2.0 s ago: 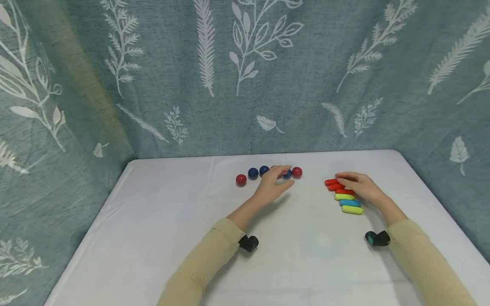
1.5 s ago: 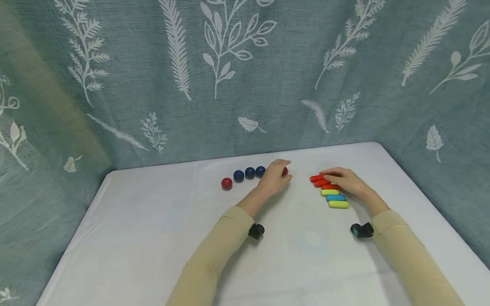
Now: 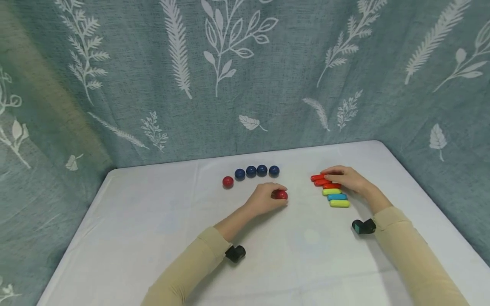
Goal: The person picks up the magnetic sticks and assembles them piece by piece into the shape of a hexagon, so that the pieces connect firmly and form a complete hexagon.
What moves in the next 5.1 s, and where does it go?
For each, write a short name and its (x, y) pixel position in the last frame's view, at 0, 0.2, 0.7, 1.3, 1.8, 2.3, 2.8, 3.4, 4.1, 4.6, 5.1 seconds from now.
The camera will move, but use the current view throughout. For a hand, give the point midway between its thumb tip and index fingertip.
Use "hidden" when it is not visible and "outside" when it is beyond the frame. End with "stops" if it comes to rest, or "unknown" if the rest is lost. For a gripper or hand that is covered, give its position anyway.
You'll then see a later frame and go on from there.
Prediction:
red magnetic ball: (281, 196) (276, 202) (261, 219) (249, 235) (250, 237) (246, 240) stops
red magnetic stick: (318, 178) (318, 178) (318, 178) (318, 178) (318, 178) (300, 180) (279, 206) (261, 228) stops
left hand: (276, 194) (270, 200) (257, 217) (240, 232) (243, 233) (240, 236) stops
right hand: (312, 174) (311, 174) (311, 175) (310, 175) (307, 175) (289, 182) (267, 206) (250, 229) (249, 219) (266, 173) (263, 173)

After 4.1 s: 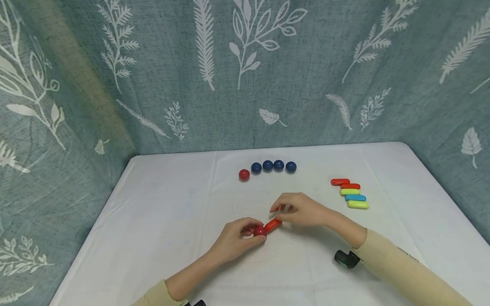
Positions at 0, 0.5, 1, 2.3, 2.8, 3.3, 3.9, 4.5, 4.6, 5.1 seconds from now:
red magnetic ball: (260, 233) (260, 233) (259, 233) (253, 232) (250, 229) hidden hidden hidden hidden hidden
red magnetic stick: (273, 225) (274, 224) (273, 225) (267, 224) (267, 224) (272, 220) (265, 222) stops
dark blue magnetic ball: (291, 167) (291, 167) (291, 170) (282, 215) (281, 216) (281, 215) (275, 218) stops
red magnetic stick: (340, 182) (340, 182) (340, 182) (340, 182) (340, 182) (340, 182) (339, 182) (321, 188) (315, 192) (293, 210)
left hand: (254, 229) (255, 229) (254, 230) (248, 228) (257, 220) (273, 212) (268, 215) stops
right hand: (264, 212) (282, 168) (279, 168) (270, 214) (269, 215) (284, 204) (325, 180) (305, 188) (298, 192) (277, 210)

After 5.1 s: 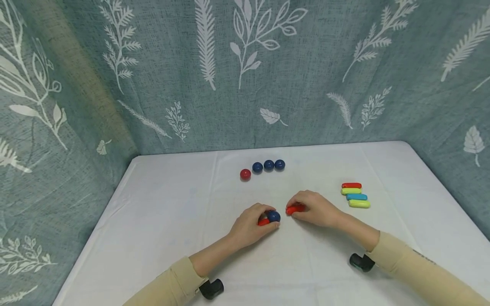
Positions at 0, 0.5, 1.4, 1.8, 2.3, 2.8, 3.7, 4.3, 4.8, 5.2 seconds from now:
red magnetic ball: hidden hidden (228, 232) (228, 232) (226, 232) (223, 232) (223, 236) (220, 236) (215, 237) (212, 237)
red magnetic stick: (263, 222) (263, 223) hidden hidden hidden hidden (232, 230) (231, 230) (227, 231) (224, 231)
dark blue magnetic ball: (274, 218) (274, 217) (264, 219) (264, 220) (262, 221) (260, 222) hidden hidden hidden hidden
red magnetic stick: (295, 209) (289, 213) (278, 215) (278, 217) (277, 218) (274, 220) (274, 220) (272, 220) (268, 221) (264, 222)
dark blue magnetic ball: (279, 165) (279, 165) (279, 165) (280, 165) (288, 179) (291, 207) (287, 217) (284, 218) (280, 219) (277, 219)
red magnetic stick: (351, 185) (351, 185) (351, 185) (351, 185) (351, 185) (351, 185) (351, 185) (352, 185) (332, 185) (306, 203)
right hand: (279, 209) (272, 213) (274, 190) (268, 164) (274, 180) (276, 207) (276, 216) (328, 181) (311, 186) (292, 202)

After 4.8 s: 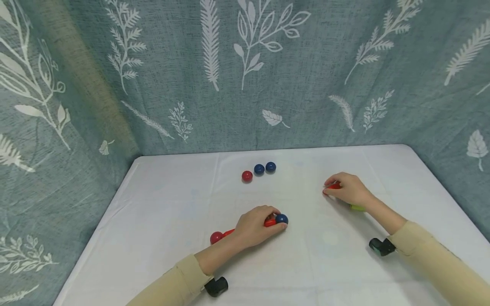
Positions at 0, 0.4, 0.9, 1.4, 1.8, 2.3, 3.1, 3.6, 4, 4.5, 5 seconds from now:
red magnetic ball: (217, 238) (213, 238) (212, 238) (206, 241) (203, 241) (202, 241) (198, 240) (197, 241) (196, 241) (192, 240) (186, 240)
red magnetic stick: (228, 232) (225, 232) (223, 233) (222, 235) (219, 235) (219, 235) (215, 235) (213, 234) (213, 235) (209, 234) (203, 235)
dark blue magnetic ball: hidden hidden hidden (237, 226) (234, 227) (234, 227) (230, 227) (228, 227) (229, 229) (225, 230) (219, 231)
red magnetic stick: (270, 223) (266, 223) (265, 223) hidden hidden hidden hidden hidden (240, 226) (238, 227) (232, 228)
dark blue magnetic ball: (282, 220) (278, 220) (277, 220) (273, 220) (270, 221) (269, 221) (266, 221) (263, 221) hidden hidden hidden
red magnetic stick: (334, 187) (308, 204) (293, 216) (288, 217) (284, 220) (284, 220) (280, 220) (278, 218) (280, 217) (278, 219) (273, 221)
dark blue magnetic ball: (270, 167) (270, 167) (270, 167) (270, 167) (270, 167) (273, 169) (297, 204) (293, 214) (293, 215) (290, 217) (285, 219)
yellow-green magnetic stick: (353, 194) (353, 194) (353, 194) (353, 194) (353, 194) (353, 194) (353, 194) (353, 194) (353, 194) (347, 194) (327, 197)
right hand: (313, 188) (294, 204) (280, 216) (276, 217) (272, 182) (260, 170) (281, 204) (279, 214) (282, 214) (323, 192) (311, 197)

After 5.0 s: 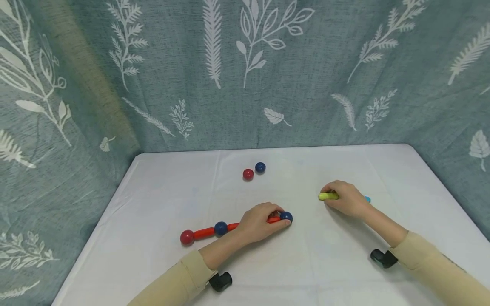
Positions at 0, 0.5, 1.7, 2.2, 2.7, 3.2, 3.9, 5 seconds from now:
red magnetic ball: (188, 238) (186, 238) (169, 242) (169, 242) (168, 243) (168, 242) hidden (240, 250)
red magnetic stick: (204, 233) (202, 233) (186, 237) (186, 237) (186, 237) (185, 237) hidden (235, 237)
dark blue magnetic ball: (220, 229) (219, 229) (204, 232) (203, 233) (203, 233) (202, 233) (215, 215) (229, 214)
red magnetic stick: (234, 226) (232, 227) (220, 230) (219, 231) (219, 230) (219, 230) (230, 212) (237, 206)
dark blue magnetic ball: hidden hidden (235, 224) (234, 224) (233, 225) (233, 224) (245, 206) (245, 194)
red magnetic stick: (274, 219) (272, 220) hidden hidden hidden hidden (260, 202) (260, 193)
dark blue magnetic ball: (286, 218) (285, 218) (271, 218) (270, 219) (270, 218) (269, 216) (274, 197) (275, 192)
yellow-green magnetic stick: (328, 196) (306, 211) (286, 218) (285, 218) (284, 219) (285, 216) (289, 195) (289, 194)
dark blue magnetic ball: (260, 167) (260, 167) (260, 167) (261, 170) (291, 198) (300, 212) (304, 194) (304, 193)
left hand: (276, 216) (275, 216) (273, 218) (273, 219) (273, 219) (273, 216) (218, 211) (228, 237)
right hand: (312, 196) (289, 211) (267, 187) (250, 171) (276, 198) (283, 214) (281, 196) (283, 195)

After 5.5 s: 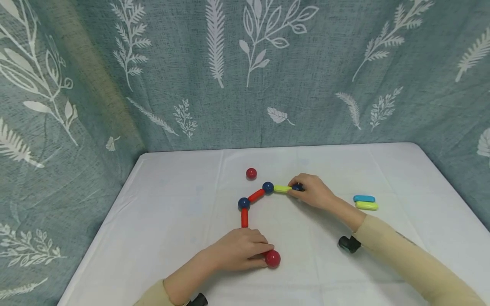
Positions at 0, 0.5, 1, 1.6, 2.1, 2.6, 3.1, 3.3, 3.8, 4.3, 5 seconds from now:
red magnetic ball: (273, 258) (289, 260) (289, 260) (289, 260) (290, 263) (292, 267) (307, 274) stops
red magnetic stick: (257, 246) (277, 256) (272, 252) (272, 252) (272, 255) (274, 263) (288, 278) stops
dark blue magnetic ball: (239, 223) (247, 234) (255, 245) (255, 245) (255, 249) (256, 258) (269, 281) stops
red magnetic stick: (245, 218) (248, 226) (250, 229) (250, 229) (248, 232) (247, 242) (253, 269) stops
dark blue magnetic ball: (244, 204) (244, 214) hidden hidden hidden (239, 228) (243, 222) (239, 225) stops
red magnetic stick: (256, 196) (253, 203) hidden hidden hidden hidden (240, 238) stops
yellow-green magnetic stick: (283, 190) (277, 190) (279, 189) (281, 189) (279, 190) (273, 192) hidden hidden hidden hidden hidden
dark blue magnetic ball: (297, 188) (292, 187) (292, 188) (292, 189) (290, 191) (283, 193) (262, 198) stops
light blue magnetic stick: (364, 199) (364, 199) (361, 197) (358, 195) (312, 194) (298, 195) (279, 196) (275, 195) stops
red magnetic ball: (251, 173) (251, 173) (251, 173) (251, 173) (251, 173) (251, 173) (251, 173) (251, 173) (251, 174) (276, 176) (292, 191)
left hand: (261, 254) (277, 257) (280, 194) (281, 187) (279, 187) (273, 189) (262, 196) stops
right hand: (277, 189) (274, 185) (323, 186) (338, 193) (296, 192) (284, 193) (269, 195) (263, 191) (242, 172) (260, 178) (277, 190)

